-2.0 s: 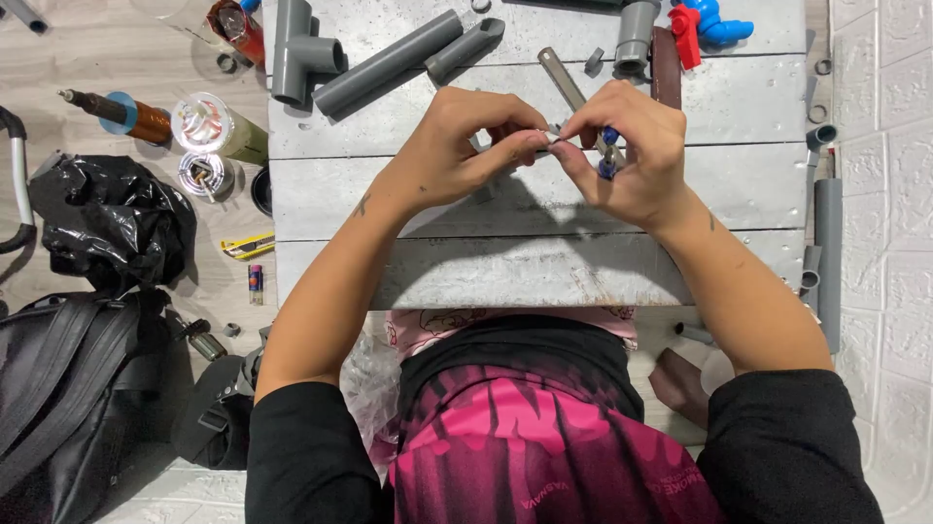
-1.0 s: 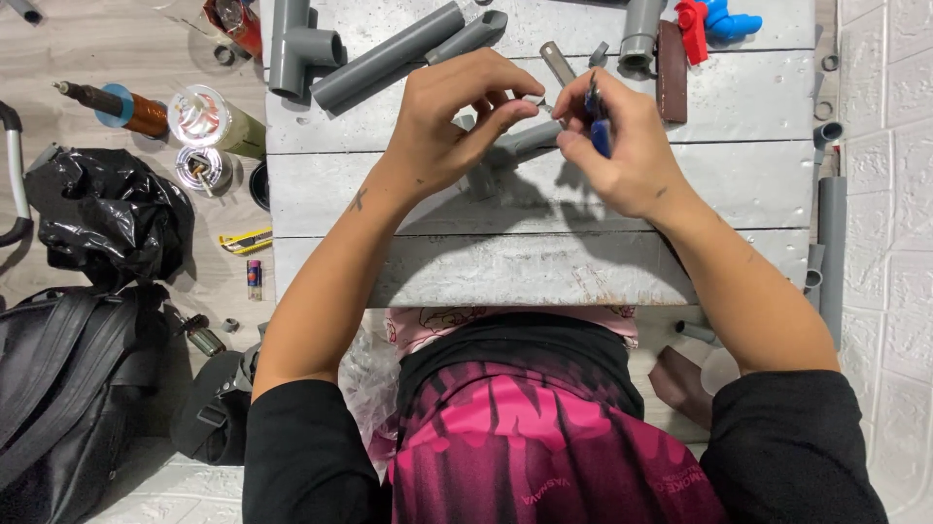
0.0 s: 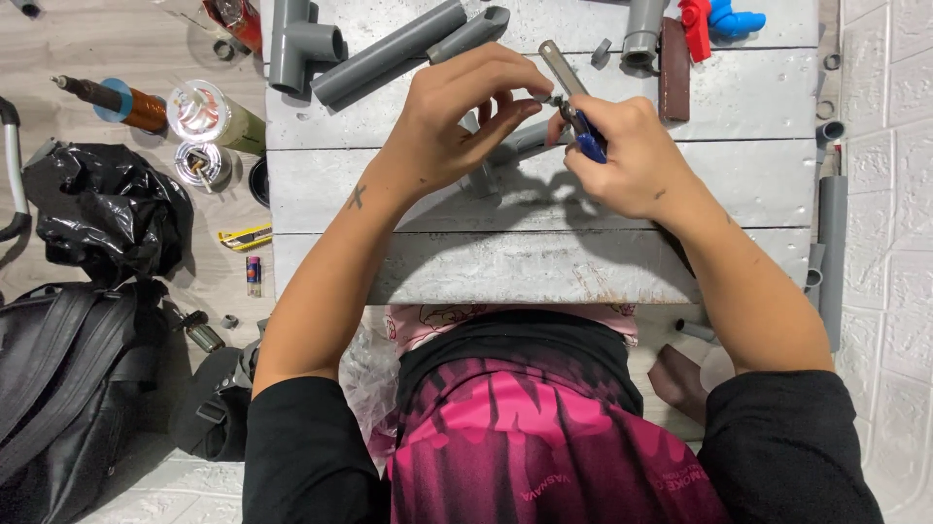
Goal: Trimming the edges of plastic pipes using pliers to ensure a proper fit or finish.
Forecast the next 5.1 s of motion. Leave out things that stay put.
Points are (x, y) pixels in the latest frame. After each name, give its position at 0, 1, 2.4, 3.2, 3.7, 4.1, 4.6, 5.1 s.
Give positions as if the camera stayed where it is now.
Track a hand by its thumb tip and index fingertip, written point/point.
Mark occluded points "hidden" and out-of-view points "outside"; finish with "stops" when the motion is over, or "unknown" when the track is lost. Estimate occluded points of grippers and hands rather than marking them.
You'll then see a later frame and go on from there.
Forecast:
blue-handled cutting pliers: (580, 128) (582, 148) (581, 131) (575, 129) (582, 119) stops
small gray plastic piece: (545, 99) (540, 119) (537, 108) (532, 115) (537, 104) stops
left hand: (535, 101)/(544, 95) (534, 115)/(543, 120) (535, 113)/(534, 108) (531, 118)/(554, 102) (531, 106)/(538, 95) (534, 105)/(540, 107) (535, 114)/(521, 70) (540, 114)/(530, 65)
right hand: (578, 150)/(559, 147) (577, 183)/(555, 189) (584, 159)/(577, 151) (587, 144)/(585, 122) (584, 135)/(584, 86) (580, 139)/(570, 89) (593, 124)/(589, 94) (589, 128)/(589, 92)

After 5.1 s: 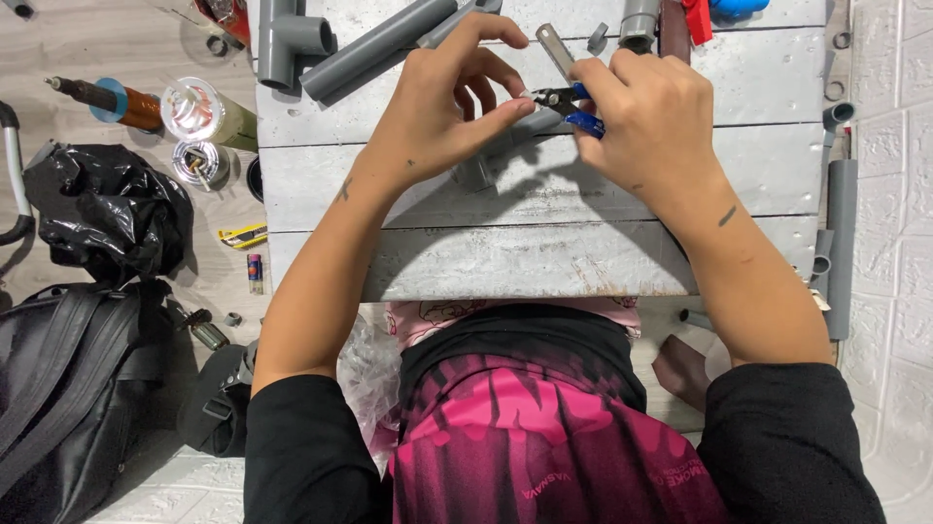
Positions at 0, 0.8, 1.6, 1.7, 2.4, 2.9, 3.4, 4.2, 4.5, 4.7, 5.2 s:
blue-handled cutting pliers: (573, 106) (566, 104) (571, 95) (571, 93) (571, 89) (570, 103) (589, 123) (595, 149) (600, 148) (602, 144) (596, 118)
small gray plastic piece: (526, 98) (526, 89) (536, 65) (522, 50) (523, 70) (529, 84) (545, 99) (552, 131) (555, 133) (559, 131) (551, 108)
left hand: (533, 104)/(520, 53) (535, 96)/(511, 118) (540, 82)/(535, 55) (527, 65)/(524, 39) (500, 66)/(520, 62) (494, 73)/(525, 74) (491, 71)/(538, 76) (520, 107)/(543, 106) (528, 110)/(545, 111) (529, 110)/(542, 113) (511, 79)/(531, 98)
right hand: (586, 117)/(585, 79) (576, 102)/(597, 96) (571, 111)/(588, 52) (575, 111)/(591, 51) (584, 84)/(591, 59) (584, 108)/(595, 101) (587, 151)/(571, 163) (591, 193)/(589, 204) (598, 175)/(586, 188) (609, 166)/(594, 175) (620, 130)/(634, 114)

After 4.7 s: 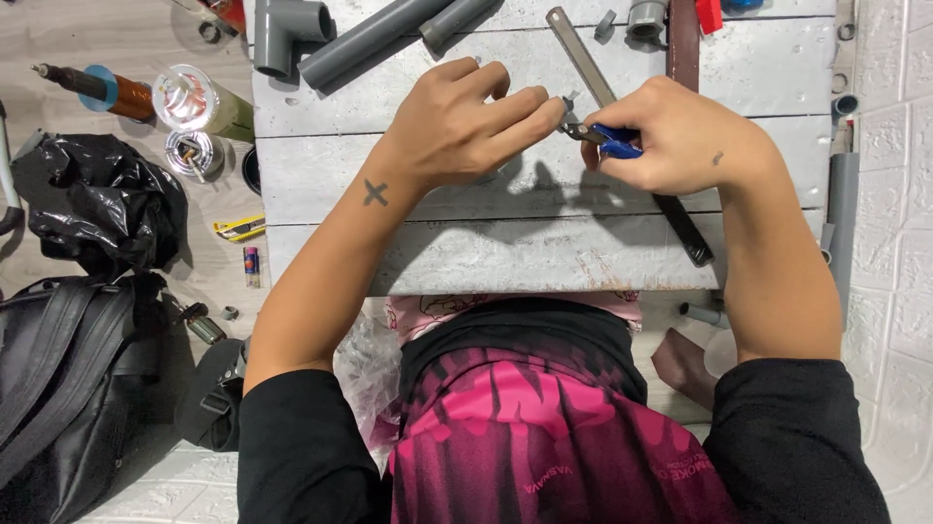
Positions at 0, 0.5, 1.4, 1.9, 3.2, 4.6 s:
blue-handled cutting pliers: (605, 138) (598, 111) (594, 109) (595, 109) (608, 112) (612, 130)
small gray plastic piece: (563, 125) (554, 101) (550, 105) (551, 107) (544, 96) (566, 120)
left hand: (533, 103)/(546, 106) (513, 71)/(534, 91) (514, 83)/(538, 85) (534, 105)/(524, 106) (540, 97)/(513, 97) (538, 108)/(564, 98)
right hand: (612, 161)/(596, 169) (622, 123)/(637, 108) (630, 112)/(622, 101) (627, 113)/(603, 98) (605, 115)/(591, 79) (602, 153)/(600, 160)

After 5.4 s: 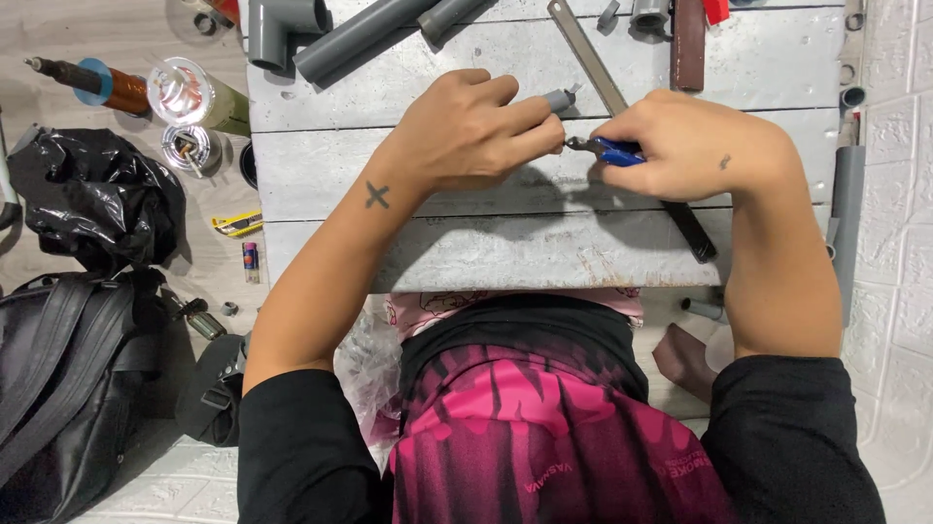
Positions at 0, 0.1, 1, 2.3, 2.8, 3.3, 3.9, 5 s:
blue-handled cutting pliers: (608, 150) (606, 143) (606, 104) (608, 94) (605, 102) (598, 102) (597, 120) (648, 73)
small gray plastic piece: (564, 143) (564, 136) (564, 93) (566, 93) (558, 102) (551, 102) (570, 114) (612, 56)
left hand: (557, 123)/(534, 129) (550, 112)/(530, 128) (552, 75)/(526, 121) (561, 76)/(552, 96) (556, 90)/(544, 112) (546, 82)/(539, 98) (566, 105)/(575, 90) (544, 107)/(545, 73)
right hand: (610, 172)/(646, 161) (612, 163)/(647, 150) (624, 115)/(647, 96) (661, 92)/(659, 90) (665, 82)/(655, 94) (616, 103)/(629, 77) (601, 134)/(587, 98) (661, 88)/(664, 66)

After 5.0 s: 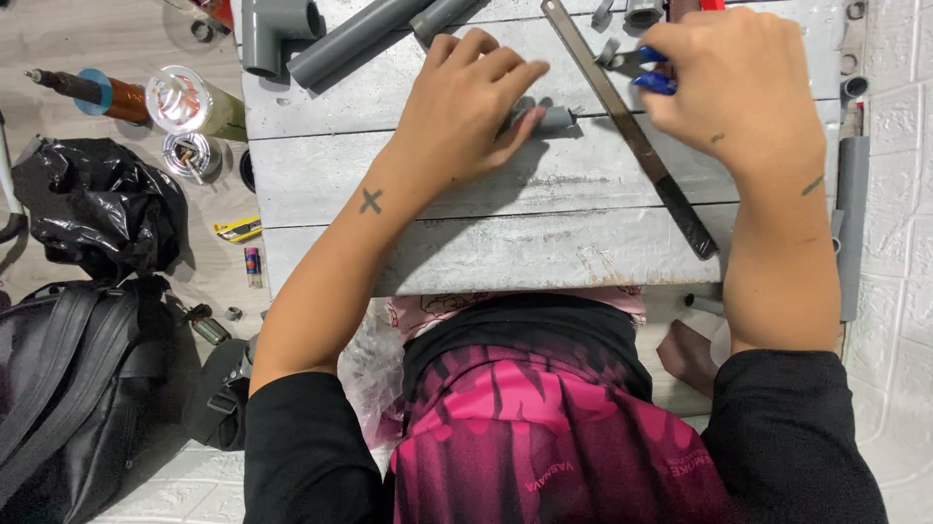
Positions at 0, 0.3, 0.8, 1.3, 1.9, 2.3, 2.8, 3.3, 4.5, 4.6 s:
blue-handled cutting pliers: (644, 68) (669, 70) (636, 34) (617, 56) (623, 51) (615, 63) (621, 78) (646, 76) (600, 78) (601, 74)
small gray plastic piece: (608, 52) (636, 58) (586, 21) stops
gray PVC tee with inserted pipe: (513, 118) (511, 122) (512, 75) (484, 40) (474, 26) (480, 37) (485, 50) (500, 69) (463, 66) (462, 65)
left hand: (539, 107)/(539, 72) (535, 139)/(520, 110) (539, 78)/(547, 54) (528, 47)/(540, 12) (518, 19)/outside (528, 30)/(540, 10) (525, 106)/(548, 27) (523, 75)/(530, 35) (500, 35)/(478, 45) (512, 37)/(480, 41)
right hand: (658, 83)/(661, 61) (682, 87)/(691, 23) (623, 41)/(638, 16) (587, 81)/(595, 3) (595, 72)/outside (586, 81)/(585, 29) (589, 98)/(618, 108) (621, 105)/(609, 110) (582, 88)/(609, 102) (582, 79)/(619, 95)

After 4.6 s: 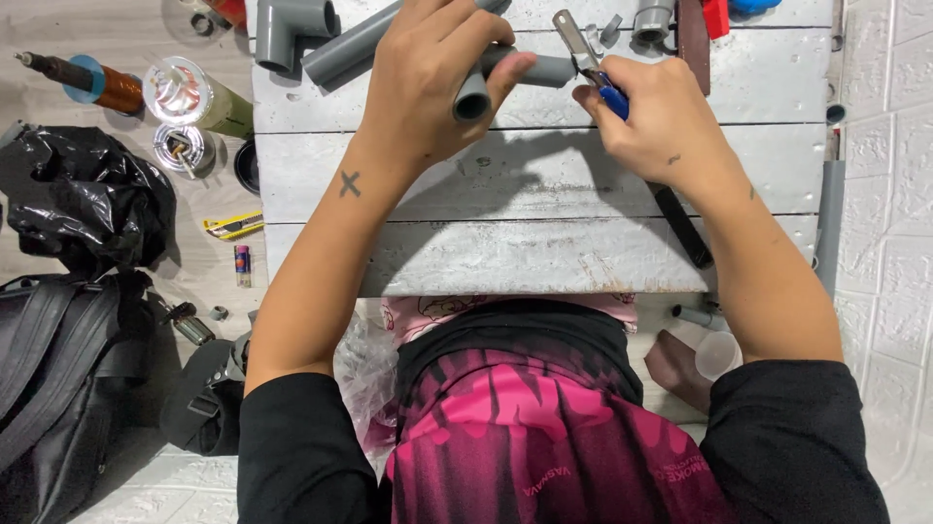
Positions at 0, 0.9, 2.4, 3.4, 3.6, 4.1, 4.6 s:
blue-handled cutting pliers: (605, 89) (607, 83) (606, 119) (615, 91) (627, 84) (638, 71) (647, 60)
gray PVC tee with inserted pipe: (493, 70) (491, 69) (490, 78) (494, 69) (495, 64) (507, 32) (508, 53)
left hand: (530, 48)/(497, 50) (523, 40)/(476, 71) (488, 36)/(476, 42) outside/(454, 70) (490, 6)/(511, 12) (514, 66)/outside (501, 10)/outside
right hand: (587, 93)/(621, 110) (605, 93)/(635, 85) (572, 144)/(630, 149) (631, 102)/(646, 97) (631, 97)/(655, 93) (600, 83)/(649, 113) (647, 70)/(664, 71)

